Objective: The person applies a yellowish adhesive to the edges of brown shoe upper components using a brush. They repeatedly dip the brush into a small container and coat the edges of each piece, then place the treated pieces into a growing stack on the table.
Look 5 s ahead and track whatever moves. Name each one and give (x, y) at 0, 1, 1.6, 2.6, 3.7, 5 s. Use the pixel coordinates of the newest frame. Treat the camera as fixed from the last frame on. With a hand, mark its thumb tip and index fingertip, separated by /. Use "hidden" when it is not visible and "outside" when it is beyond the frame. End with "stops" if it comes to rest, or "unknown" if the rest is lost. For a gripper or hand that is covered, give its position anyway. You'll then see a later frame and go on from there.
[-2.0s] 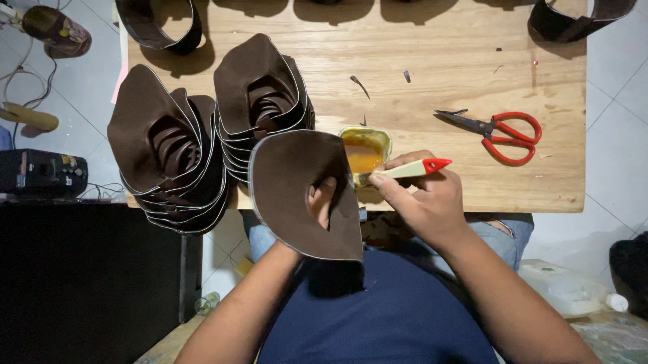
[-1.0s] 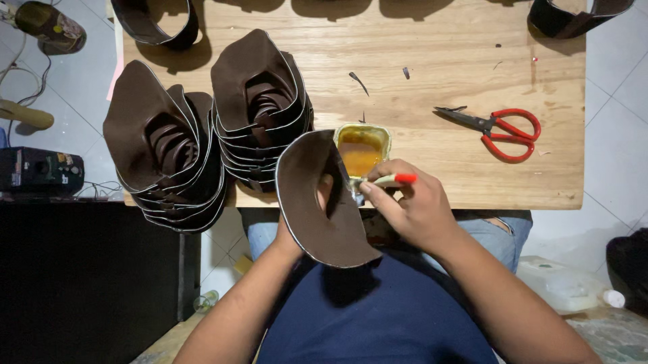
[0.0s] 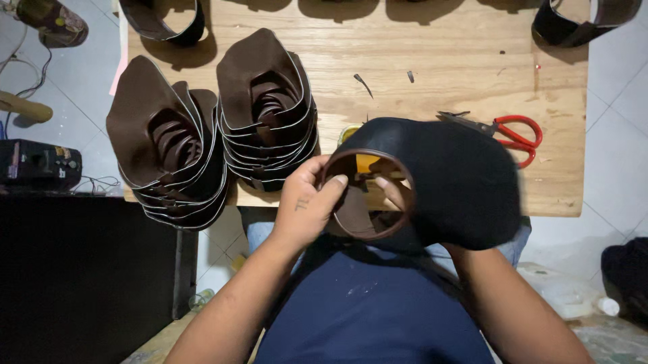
brown and black shoe upper: (430, 182) (422, 183) (341, 213) (345, 225) (422, 195) (327, 221)
glue brush with red-tipped cream handle: (388, 173) (381, 171) (403, 192) (408, 189) hidden (426, 171)
left hand: (342, 177)/(347, 162) (340, 164)/(348, 147) (344, 169)/(338, 147) (344, 171)/(337, 144) (336, 162)/(337, 147) (335, 175)/(324, 149)
right hand: (384, 187)/(390, 162) (401, 179)/(407, 163) (387, 193)/(390, 181) (391, 194)/(392, 184) (371, 190)/(372, 164) (403, 178)/(404, 168)

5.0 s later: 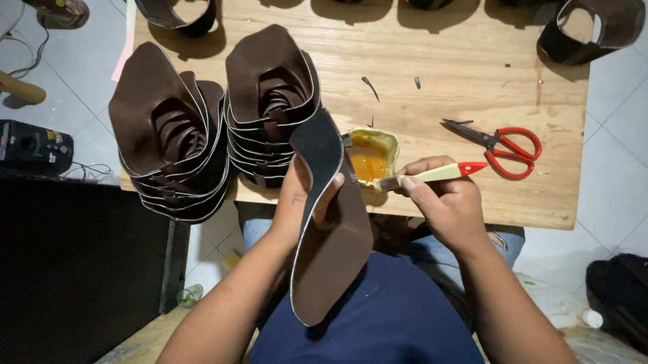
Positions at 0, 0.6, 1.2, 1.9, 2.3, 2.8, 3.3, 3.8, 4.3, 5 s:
brown and black shoe upper: (329, 220) (334, 216) (346, 220) (346, 216) (338, 225) (338, 226) (330, 228) (329, 220) (323, 199) (348, 197)
glue brush with red-tipped cream handle: (430, 176) (409, 193) (411, 188) (414, 173) (411, 189) (415, 191) (421, 191) (394, 162) (418, 167) (427, 172)
left hand: (340, 175)/(330, 148) (353, 180)/(344, 152) (361, 182)/(348, 144) (341, 182)/(343, 166) (346, 183)/(342, 174) (348, 178)/(347, 174) (351, 206)/(353, 193) (346, 220)/(345, 193) (339, 196)/(332, 187) (364, 198)/(367, 185)
right hand: (407, 182)/(408, 173) (391, 199)/(392, 192) (392, 196)/(392, 189) (399, 176)/(403, 166) (392, 191)/(394, 180) (395, 197)/(396, 190) (398, 198)/(400, 190) (381, 169)/(384, 159) (403, 169)/(405, 160) (405, 174)/(407, 166)

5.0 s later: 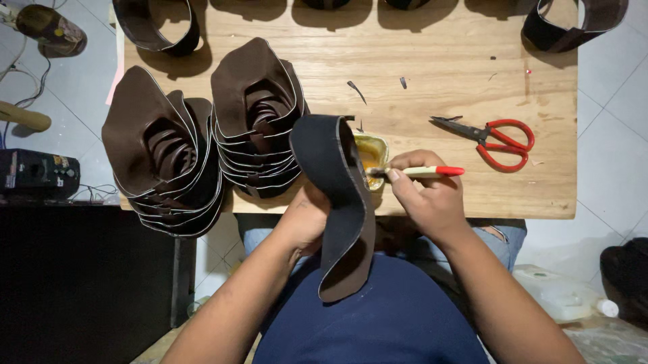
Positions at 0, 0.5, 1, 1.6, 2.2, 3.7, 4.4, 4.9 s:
brown and black shoe upper: (339, 202) (331, 194) (336, 202) (327, 195) (328, 186) (308, 200) (309, 216) (307, 219)
glue brush with red-tipped cream handle: (415, 172) (410, 173) (412, 173) (409, 180) (417, 181) (412, 189) (425, 187) (424, 192)
left hand: (354, 202)/(357, 189) (346, 188)/(344, 185) (351, 199)/(351, 189) (345, 194)/(345, 170) (345, 187)/(347, 168) (339, 187)/(352, 188) (344, 192)/(354, 194) (342, 200)/(353, 201)
right hand: (393, 175)/(395, 167) (392, 181)/(393, 176) (392, 178)/(393, 169) (391, 189)/(392, 185) (400, 187)/(402, 178) (399, 192)/(395, 182) (407, 193)/(404, 185) (407, 196)/(407, 188)

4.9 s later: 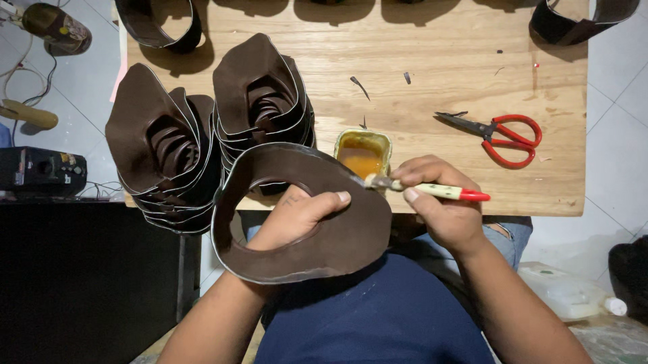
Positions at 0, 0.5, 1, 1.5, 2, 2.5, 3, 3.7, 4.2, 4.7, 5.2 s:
brown and black shoe upper: (309, 216) (315, 230) (310, 227) (278, 223) (306, 220) (309, 220) (306, 233) (303, 222) (299, 211) (295, 217) (290, 218)
glue brush with red-tipped cream handle: (427, 189) (404, 185) (392, 152) (398, 154) (415, 169) (409, 165) (426, 162) (423, 158) (427, 160) (427, 169) (425, 171)
left hand: (345, 197)/(356, 199) (356, 221)/(369, 213) (347, 215)/(357, 218) (307, 189)/(319, 197) (338, 196)/(350, 203) (344, 195)/(355, 195) (344, 208)/(346, 228) (337, 198)/(349, 201) (331, 189)/(344, 178) (328, 188)/(342, 185) (329, 188)/(340, 178)
right hand: (410, 193)/(410, 185) (389, 193)/(384, 183) (378, 164)/(375, 152) (383, 160)/(386, 145) (399, 176)/(398, 167) (390, 175)/(391, 164) (401, 169)/(406, 158) (398, 165)/(404, 152) (406, 160)/(407, 156) (402, 171)/(406, 165) (407, 169)/(403, 162)

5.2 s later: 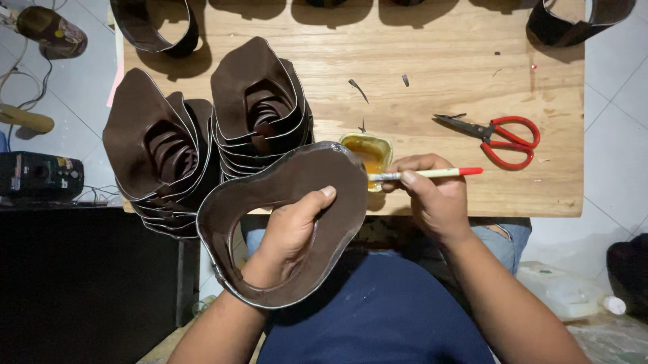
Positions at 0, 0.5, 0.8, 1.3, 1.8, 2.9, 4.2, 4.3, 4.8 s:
brown and black shoe upper: (290, 222) (294, 225) (302, 225) (313, 212) (324, 214) (334, 218) (331, 205) stops
glue brush with red-tipped cream handle: (425, 174) (414, 164) (378, 156) (433, 154) (428, 156) (419, 139) (414, 177) (416, 187) (420, 166)
left hand: (329, 192)/(340, 182) (324, 186)/(335, 176) (314, 180)/(325, 171) (330, 178)/(344, 176) (344, 180)/(358, 177) (357, 191)/(373, 195) (346, 200)/(350, 184) stops
right hand: (407, 172)/(402, 165) (400, 170)/(394, 160) (366, 166)/(371, 156) (412, 156)/(409, 153) (407, 160)/(407, 154) (395, 145)/(396, 134) (397, 179)/(392, 169) (397, 186)/(393, 180) (395, 166)/(392, 156)

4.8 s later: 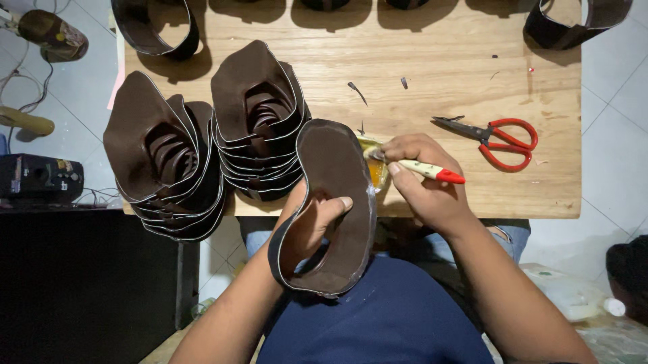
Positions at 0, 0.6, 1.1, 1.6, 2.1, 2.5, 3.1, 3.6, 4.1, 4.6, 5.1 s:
brown and black shoe upper: (330, 209) (328, 204) (326, 202) (325, 210) (319, 211) (287, 193) (329, 179) (337, 20) outside outside outside
glue brush with red-tipped cream handle: (418, 168) (405, 187) (414, 189) (427, 195) (426, 168) (419, 153) (404, 154) hidden hidden hidden hidden
left hand: (347, 203)/(348, 189) (347, 196)/(349, 164) (338, 191)/(342, 173) (350, 211)/(352, 207) (353, 224)/(334, 232) (326, 197)/(322, 208) (355, 176)/(357, 164) (330, 200)/(331, 182) (321, 215)/(318, 193) (313, 222)/(312, 202) (299, 217)/(298, 207)
right hand: (394, 168)/(391, 158) (388, 190)/(384, 179) (393, 194)/(389, 185) (404, 199)/(401, 188) (405, 172)/(402, 163) (423, 144)/(415, 147) (364, 272)/(360, 235) (338, 137)/(335, 116) (243, 31)/(236, 25) (238, 54)/(242, 39) (223, 102)/(233, 65)

